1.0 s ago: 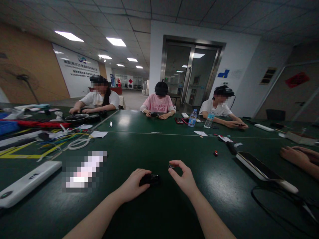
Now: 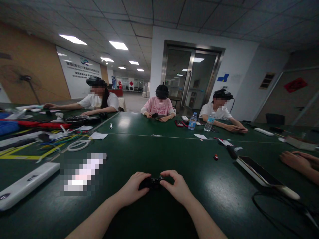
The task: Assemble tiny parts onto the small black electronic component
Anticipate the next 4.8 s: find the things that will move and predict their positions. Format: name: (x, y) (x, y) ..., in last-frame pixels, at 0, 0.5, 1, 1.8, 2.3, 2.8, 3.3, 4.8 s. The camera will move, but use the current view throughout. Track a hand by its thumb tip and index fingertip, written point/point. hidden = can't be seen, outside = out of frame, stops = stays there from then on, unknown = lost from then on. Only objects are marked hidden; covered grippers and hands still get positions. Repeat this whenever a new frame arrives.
tiny gray part: (161, 179) (154, 185) stops
right hand: (162, 182)/(161, 175) (154, 190)/(152, 184) (153, 189)/(152, 182) (155, 188)/(153, 182) (154, 188)/(152, 182) (156, 190)/(153, 179) (156, 184)/(152, 180) (157, 186)/(152, 182)

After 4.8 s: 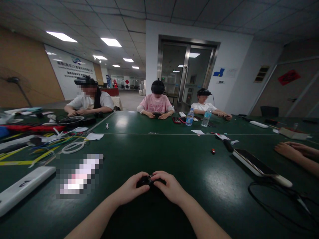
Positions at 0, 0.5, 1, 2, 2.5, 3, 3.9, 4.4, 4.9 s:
right hand: (155, 183)/(150, 180) (155, 184)/(151, 177) (156, 184)/(152, 179) (156, 184)/(152, 180) (155, 186)/(153, 172) (155, 186)/(152, 175) (154, 187)/(152, 183) (154, 189)/(151, 178) (152, 191)/(150, 184)

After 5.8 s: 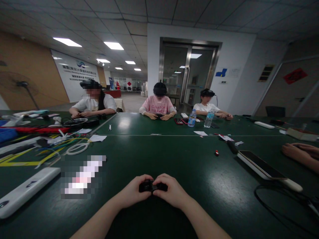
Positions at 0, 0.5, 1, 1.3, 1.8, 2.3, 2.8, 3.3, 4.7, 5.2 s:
tiny gray part: (155, 187) (155, 187) (154, 187) (154, 187) (154, 187) (154, 187) (154, 187) (154, 187) (172, 167) (173, 168)
right hand: (155, 194)/(153, 187) (155, 195)/(153, 187) (155, 193)/(153, 187) (155, 193)/(153, 186) (155, 193)/(152, 187) (155, 194)/(152, 187) (155, 194)/(153, 186) (155, 192)/(152, 185) (172, 171)/(169, 164) (172, 170)/(171, 164)

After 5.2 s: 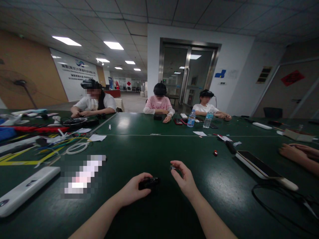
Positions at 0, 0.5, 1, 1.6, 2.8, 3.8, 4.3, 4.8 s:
tiny gray part: (172, 167) (167, 172) (156, 182) (154, 185) (157, 182) stops
right hand: (172, 170)/(170, 163) (166, 176)/(165, 170) (157, 187)/(154, 181) (156, 192)/(152, 183) (160, 188)/(157, 179) (159, 188)/(157, 180) stops

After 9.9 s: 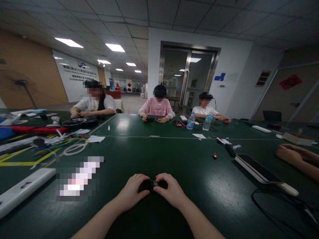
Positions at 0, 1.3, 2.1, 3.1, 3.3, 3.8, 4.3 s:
tiny gray part: (156, 184) (176, 168) (164, 179) (153, 186) stops
right hand: (156, 189)/(156, 183) (174, 172)/(174, 166) (164, 183)/(163, 176) (154, 193)/(152, 183) (155, 192)/(152, 180) (156, 191)/(152, 181) (156, 192)/(152, 183)

